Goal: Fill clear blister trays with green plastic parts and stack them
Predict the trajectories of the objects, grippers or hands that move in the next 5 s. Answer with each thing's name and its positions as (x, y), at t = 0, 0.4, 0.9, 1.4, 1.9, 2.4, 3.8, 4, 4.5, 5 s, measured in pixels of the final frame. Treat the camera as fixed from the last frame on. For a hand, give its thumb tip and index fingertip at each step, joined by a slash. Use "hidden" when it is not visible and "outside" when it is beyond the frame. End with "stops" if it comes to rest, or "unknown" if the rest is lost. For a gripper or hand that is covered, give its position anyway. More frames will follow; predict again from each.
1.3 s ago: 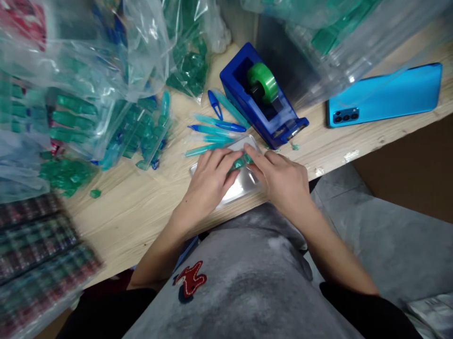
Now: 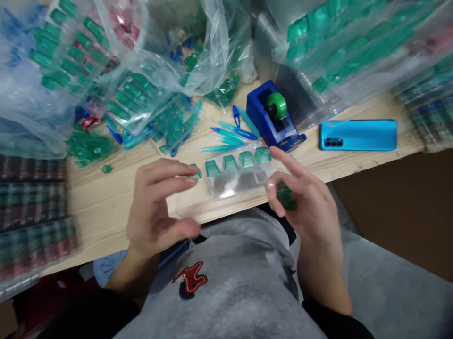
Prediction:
clear blister tray: (237, 172) (312, 137) outside (368, 71) stops
small green plastic part: hidden hidden hidden hidden (262, 168) (241, 169) (218, 168) hidden hidden hidden
small green plastic part: hidden hidden hidden hidden (263, 149) (245, 146) (243, 172) (237, 170) (235, 169) (233, 167)
left hand: (204, 218)/(201, 182) (189, 206)/(198, 154) (216, 175)/(225, 166) (223, 170)/(232, 167) (245, 173)/(249, 159) (236, 178)/(240, 170) (218, 175)/(221, 172) (221, 175)/(224, 164) (227, 178)/(233, 170) (228, 173)/(235, 169)
right hand: (280, 176)/(267, 147) (407, 140)/(435, 67) unknown

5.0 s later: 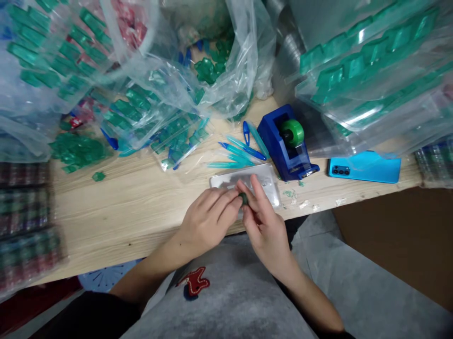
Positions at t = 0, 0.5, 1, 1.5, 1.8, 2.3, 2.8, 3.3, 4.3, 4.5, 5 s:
small green plastic part: (243, 199) (243, 205) (231, 192) (228, 190) (230, 189) (229, 188) (228, 185) (230, 188) (231, 191) (238, 196) (232, 186)
left hand: (238, 206)/(245, 202) (233, 213)/(239, 213) (224, 198)/(230, 199) (211, 198)/(216, 196) (216, 195)/(220, 190) (222, 185)/(228, 182) (223, 177)/(221, 183) (227, 183)/(229, 187) (206, 179)/(202, 180) (210, 181)/(212, 184) (200, 184)/(207, 183)
right hand: (244, 209)/(251, 171) (249, 202)/(242, 195) (234, 196)/(225, 188) (232, 194)/(225, 185) (230, 191)/(228, 182) (243, 193)/(242, 177) (233, 199)/(225, 192) (233, 197)/(228, 193) (235, 195)/(233, 198) (242, 203)/(243, 192) (235, 185)/(233, 182)

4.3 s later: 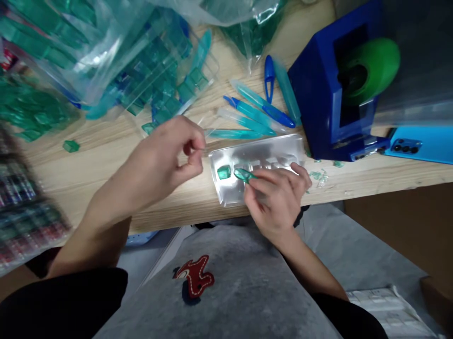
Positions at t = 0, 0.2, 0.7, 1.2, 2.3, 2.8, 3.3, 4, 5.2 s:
small green plastic part: (243, 175) (258, 190) (247, 168) (242, 168) (245, 192) (236, 169) (237, 170) hidden (242, 168)
left hand: (207, 158)/(202, 159) (212, 165)/(216, 171) (200, 165)/(210, 164) (199, 169)/(210, 167) (232, 191)/(234, 196) (222, 186)/(227, 188) (192, 179)/(198, 172) outside unknown
right hand: (250, 180)/(247, 186) (262, 196)/(268, 187) (251, 167)/(247, 162) (250, 171)/(247, 166) (241, 200)/(252, 203) (241, 170)/(238, 172) (239, 174)/(233, 167) (235, 166)/(233, 165) (363, 208)/(359, 199)

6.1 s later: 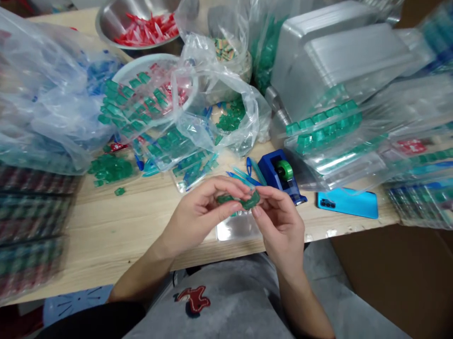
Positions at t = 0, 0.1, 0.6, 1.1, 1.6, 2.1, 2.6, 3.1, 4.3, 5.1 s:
small green plastic part: (250, 200) (250, 202) (241, 218) (239, 251) (238, 213) (237, 210) (241, 211) stops
small green plastic part: (224, 200) (225, 204) (220, 219) (217, 243) (219, 213) (208, 208) (228, 225) (236, 236) (248, 231) (251, 211)
left hand: (240, 202)/(245, 198) (239, 207)/(247, 203) (237, 222)/(233, 224) (235, 250)/(227, 246) (230, 213)/(230, 206) (212, 212)/(215, 203) (226, 234)/(232, 221) (231, 240)/(231, 240) (246, 228)/(241, 225) (230, 135)/(218, 141)
right hand: (248, 207)/(255, 191) (249, 210)/(256, 194) (240, 219)/(243, 216) (238, 248)/(242, 249) (238, 219)/(236, 210) (239, 214)/(232, 207) (230, 231)/(227, 220) (236, 243)/(230, 235) (253, 240)/(251, 228) (251, 212)/(245, 209)

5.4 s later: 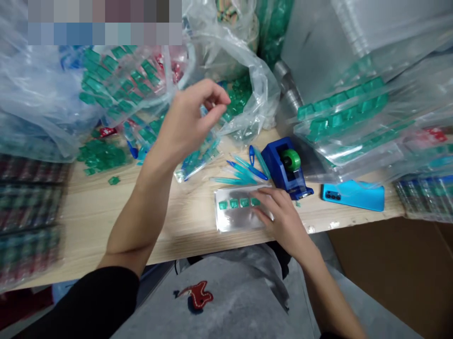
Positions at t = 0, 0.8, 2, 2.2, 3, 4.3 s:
small green plastic part: hidden (252, 209) (262, 200) (264, 200) (264, 200) (270, 208)
left hand: (229, 109)/(226, 109) (242, 207)/(254, 207) (230, 220)/(230, 220) (232, 224)/(234, 222) (241, 227)/(237, 233) (231, 237)/(238, 240)
right hand: (255, 206)/(249, 195) (253, 220)/(254, 202) (264, 204)/(255, 198) (269, 210)/(262, 197) (303, 234)/(298, 229) (279, 223)/(275, 199)

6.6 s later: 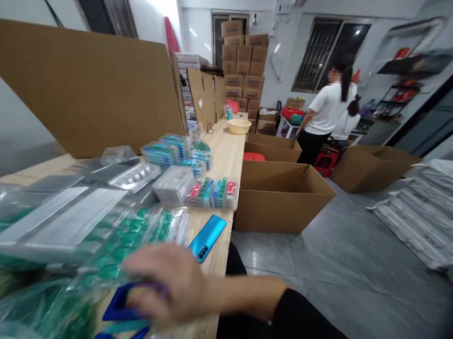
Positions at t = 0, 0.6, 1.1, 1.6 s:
clear plastic bag of green parts: (42, 313) (42, 313) (42, 313) (17, 320)
right hand: (116, 283)/(113, 271) outside outside outside

